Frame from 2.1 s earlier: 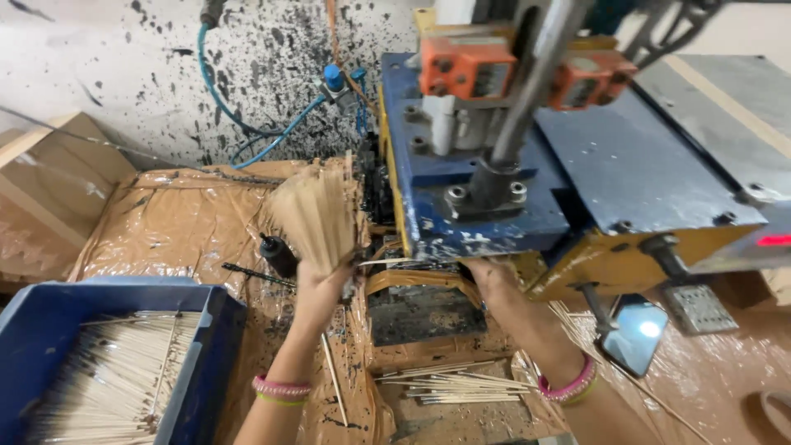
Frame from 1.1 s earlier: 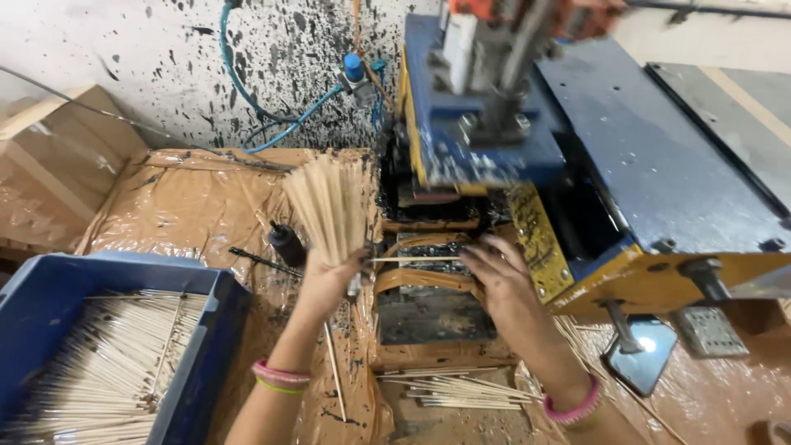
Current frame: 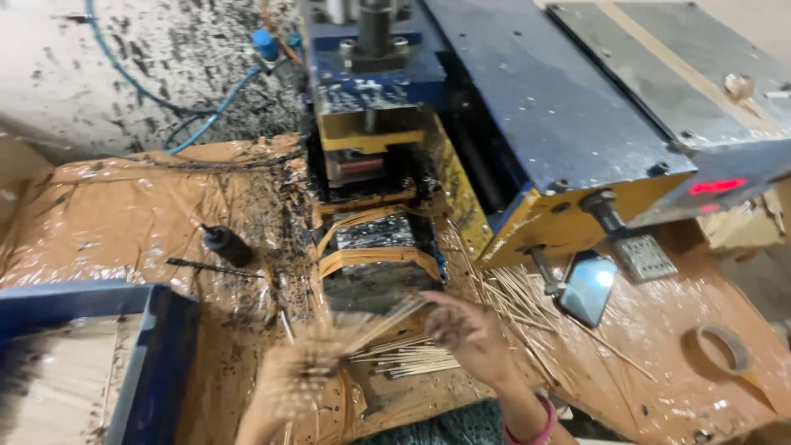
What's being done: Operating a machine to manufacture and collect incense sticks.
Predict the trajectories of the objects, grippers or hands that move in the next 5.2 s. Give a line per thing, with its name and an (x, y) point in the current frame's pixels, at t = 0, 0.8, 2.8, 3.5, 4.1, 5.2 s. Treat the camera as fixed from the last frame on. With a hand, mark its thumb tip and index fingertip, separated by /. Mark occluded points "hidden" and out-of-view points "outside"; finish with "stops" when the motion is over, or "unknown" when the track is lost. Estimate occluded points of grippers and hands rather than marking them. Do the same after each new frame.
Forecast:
bundle of wooden sticks: (309, 365) (267, 202) (245, 266) (264, 205) (205, 272) (268, 206)
single wooden stick: (389, 321) (344, 242) hidden hidden hidden hidden
left hand: (291, 368)/(284, 359) (312, 242)/(315, 234) (311, 352)/(317, 335) (307, 249)/(311, 236) (262, 307)/(265, 296) (310, 249)/(312, 236)
right hand: (449, 325)/(438, 299) (439, 253)/(431, 240) (496, 278)/(496, 253) (433, 254)/(412, 226) (497, 282)/(497, 281) (434, 250)/(422, 236)

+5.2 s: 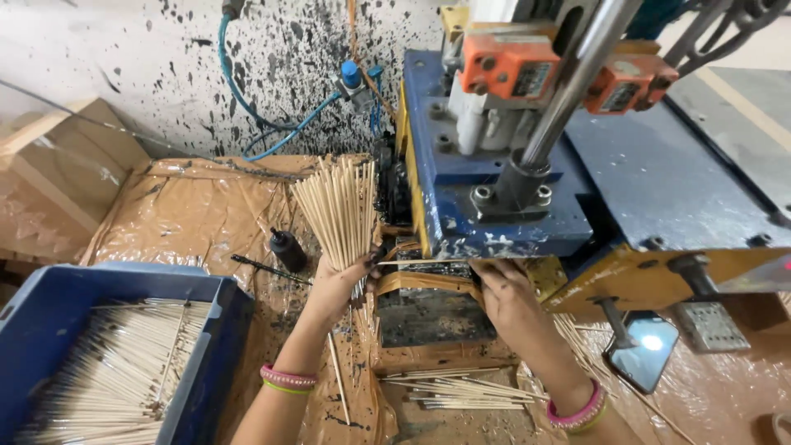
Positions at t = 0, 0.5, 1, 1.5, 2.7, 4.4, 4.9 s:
bundle of wooden sticks: (337, 216) (267, 308) (307, 248) (339, 212) (319, 209) (330, 215) (286, 245)
single wooden stick: hidden hidden (410, 295) (424, 258) hidden hidden hidden
left hand: (369, 261)/(372, 249) (310, 329)/(313, 320) (341, 296)/(347, 279) (370, 257)/(374, 245) (351, 253)/(356, 245) (364, 259)/(370, 245) (315, 277)/(309, 268)
right hand: (486, 280)/(475, 264) (579, 328)/(578, 313) (475, 299)/(458, 292) (485, 281)/(474, 260) (477, 280)/(455, 259) (490, 278)/(465, 256) unknown

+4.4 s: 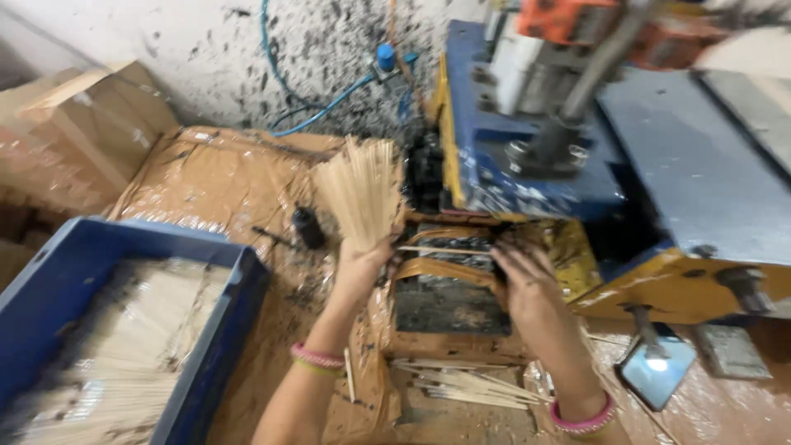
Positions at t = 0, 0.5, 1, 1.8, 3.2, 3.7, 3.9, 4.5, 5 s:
bundle of wooden sticks: (361, 198) (315, 222) (413, 266) (358, 193) (401, 401) (329, 205) (361, 196) (367, 184) (359, 208)
single wooden stick: hidden hidden (464, 298) (413, 244) hidden hidden hidden hidden hidden
single wooden stick: hidden hidden hidden hidden (460, 386) (432, 249) (444, 245) (442, 240) (448, 228)
left hand: (389, 244)/(396, 231) (339, 257)/(334, 247) (389, 321)/(397, 308) (386, 238)/(393, 230) (369, 426)/(371, 416) (372, 240)/(379, 238) (389, 234)/(397, 230) (391, 233)/(399, 225) (374, 255)/(376, 237)

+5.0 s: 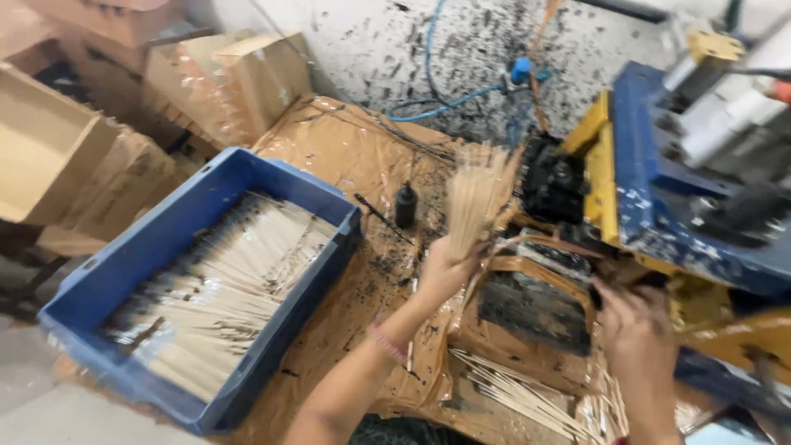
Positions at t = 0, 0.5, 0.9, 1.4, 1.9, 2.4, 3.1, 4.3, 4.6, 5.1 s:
bundle of wooden sticks: (476, 204) (496, 329) (465, 180) (474, 189) (389, 267) (437, 211) (444, 203) (465, 192) (423, 217) (387, 322)
single wooden stick: hidden (542, 354) (530, 257) (514, 252) hidden hidden hidden hidden hidden hidden
single wooden stick: hidden hidden hidden hidden hidden (522, 289) (534, 263) hidden hidden hidden
single wooden stick: hidden hidden hidden hidden hidden hidden hidden (510, 255) (526, 266) hidden
left hand: (478, 250)/(484, 235) (462, 350)/(483, 344) (479, 232)/(481, 235) (490, 236)/(498, 229) (413, 294)/(416, 292) (462, 267)/(465, 261) (464, 248)/(470, 247) (480, 244)/(488, 235) (431, 264)/(436, 257) (397, 350)/(399, 320)
right hand: (606, 304)/(602, 288) (590, 383)/(583, 351) (596, 292)/(579, 270) (595, 311)/(584, 292) (679, 398)/(685, 394) (580, 314)/(574, 302) (604, 305)/(594, 286) (592, 309)/(584, 285) (595, 315)/(587, 286) (572, 403)/(569, 385)

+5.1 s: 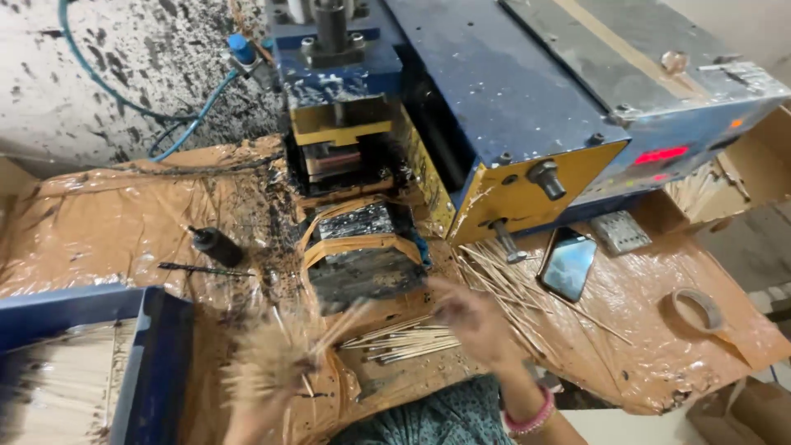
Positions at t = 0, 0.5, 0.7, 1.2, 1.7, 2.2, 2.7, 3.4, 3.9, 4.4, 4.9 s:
bundle of wooden sticks: (266, 362) (234, 197) (252, 195) (193, 305) (264, 267) (241, 203) (218, 352) (209, 242) (237, 214) (206, 358) (210, 241)
single wooden stick: (342, 326) (335, 225) (325, 229) hidden hidden hidden hidden hidden hidden hidden hidden
single wooden stick: hidden hidden hidden hidden (367, 279) (326, 234) hidden hidden hidden hidden hidden
single wooden stick: hidden hidden hidden hidden hidden hidden hidden (328, 251) (323, 235) hidden hidden
left hand: (293, 378)/(277, 351) (282, 232)/(288, 230) (294, 233)/(298, 228) (248, 314)/(253, 310) (293, 301)/(295, 294) (290, 239)/(297, 231) (243, 339)/(230, 322) (266, 268)/(268, 253) (281, 245)/(286, 239) (245, 363)/(241, 356) (267, 267)/(273, 260)
right hand: (445, 317)/(434, 306) (410, 224)/(380, 209) (420, 237)/(413, 227) (495, 259)/(491, 242) (410, 272)/(401, 260) (410, 233)/(390, 218) (479, 260)/(474, 250) (383, 252)/(369, 245) (410, 231)/(402, 227) (502, 279)/(500, 254) (390, 250)/(376, 242)

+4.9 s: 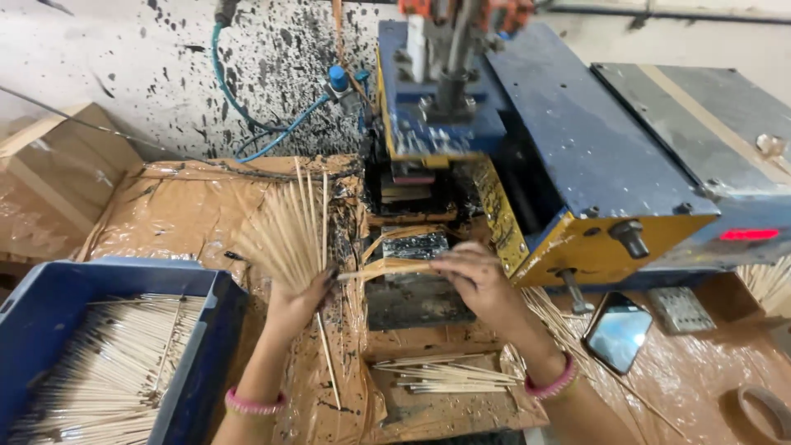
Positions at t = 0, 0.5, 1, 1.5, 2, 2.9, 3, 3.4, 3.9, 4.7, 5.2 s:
bundle of wooden sticks: (287, 241) (314, 216) (255, 326) (291, 226) (317, 215) (309, 261) (281, 232) (313, 217) (247, 292) (317, 214) (292, 254)
single wooden stick: (389, 271) (376, 252) hidden hidden hidden hidden hidden hidden hidden hidden hidden
single wooden stick: hidden hidden hidden hidden hidden (407, 290) (386, 264) (377, 252) hidden hidden hidden
left hand: (328, 273)/(335, 268) (349, 250)/(357, 245) (293, 343)/(294, 334) (325, 261)/(329, 254) (350, 247)/(358, 242) (333, 308)/(338, 294) (323, 269)/(326, 258) (346, 253)/(351, 242) (289, 316)/(290, 310) (347, 250)/(351, 242) (308, 292)/(313, 284)
right hand: (444, 279)/(433, 269) (463, 268)/(460, 263) (548, 319)/(555, 303) (442, 267)/(424, 253) (461, 265)/(456, 261) (464, 292)/(455, 281) (452, 268)/(438, 256) (459, 256)/(445, 243) (558, 312)/(559, 301) (455, 260)/(433, 241) (467, 276)/(458, 256)

